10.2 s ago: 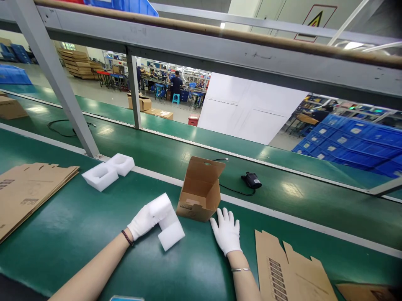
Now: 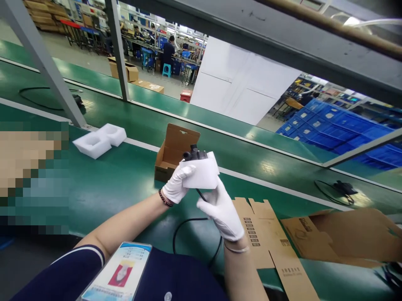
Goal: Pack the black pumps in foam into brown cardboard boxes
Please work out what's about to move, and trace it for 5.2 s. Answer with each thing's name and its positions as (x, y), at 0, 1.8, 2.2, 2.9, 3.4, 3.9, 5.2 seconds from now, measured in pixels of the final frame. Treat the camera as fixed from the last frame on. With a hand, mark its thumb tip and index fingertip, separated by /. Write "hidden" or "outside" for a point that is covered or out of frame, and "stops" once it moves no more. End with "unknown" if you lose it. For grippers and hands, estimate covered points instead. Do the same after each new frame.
brown cardboard box: (174, 156) (175, 162) (179, 157) (187, 157) (181, 164) (181, 164) (180, 161)
white foam insert: (202, 173) hidden hidden (182, 164) hidden hidden hidden
black pump with cable: (195, 156) hidden (170, 161) hidden hidden hidden hidden
left hand: (195, 168)/(200, 154) (158, 160)/(163, 153) (162, 162)/(163, 148) (183, 176)/(181, 172) (178, 164)/(171, 148) (174, 175)/(174, 166) (177, 171)/(173, 166)

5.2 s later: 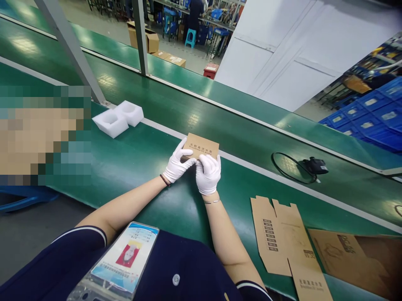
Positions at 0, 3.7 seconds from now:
brown cardboard box: (201, 150) (203, 104)
brown cardboard box blank: (286, 244) (220, 227)
left hand: (195, 161)/(190, 154) (194, 207)/(204, 188)
right hand: (197, 163)/(198, 158) (229, 238)/(223, 218)

